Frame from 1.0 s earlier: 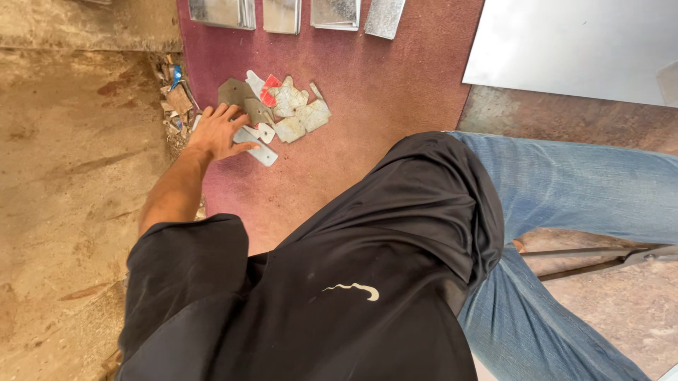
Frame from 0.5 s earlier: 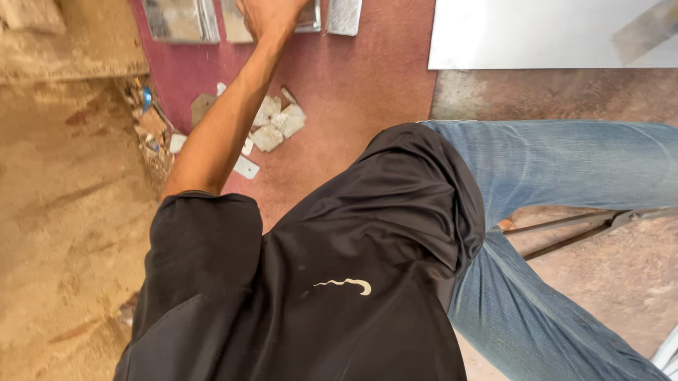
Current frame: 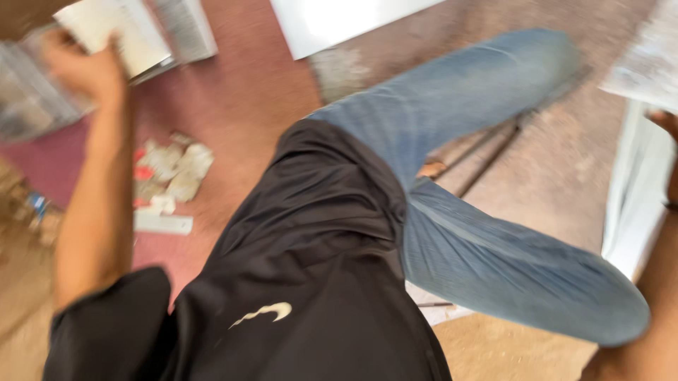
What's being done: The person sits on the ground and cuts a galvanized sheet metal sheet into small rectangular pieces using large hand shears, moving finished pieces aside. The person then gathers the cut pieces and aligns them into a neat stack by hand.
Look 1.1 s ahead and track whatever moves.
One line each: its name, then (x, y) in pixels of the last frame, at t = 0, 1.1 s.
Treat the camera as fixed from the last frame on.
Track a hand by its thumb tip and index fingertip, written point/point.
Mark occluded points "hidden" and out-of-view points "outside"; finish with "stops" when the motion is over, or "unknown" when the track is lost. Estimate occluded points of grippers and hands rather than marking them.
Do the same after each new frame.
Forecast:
small rectangular metal piece: (117, 34) (570, 137)
galvanized metal sheet piece: (646, 61) (626, 142)
left hand: (112, 20)/(55, 15) (574, 115)/(569, 103)
right hand: (664, 109)/outside (566, 170)/(648, 129)

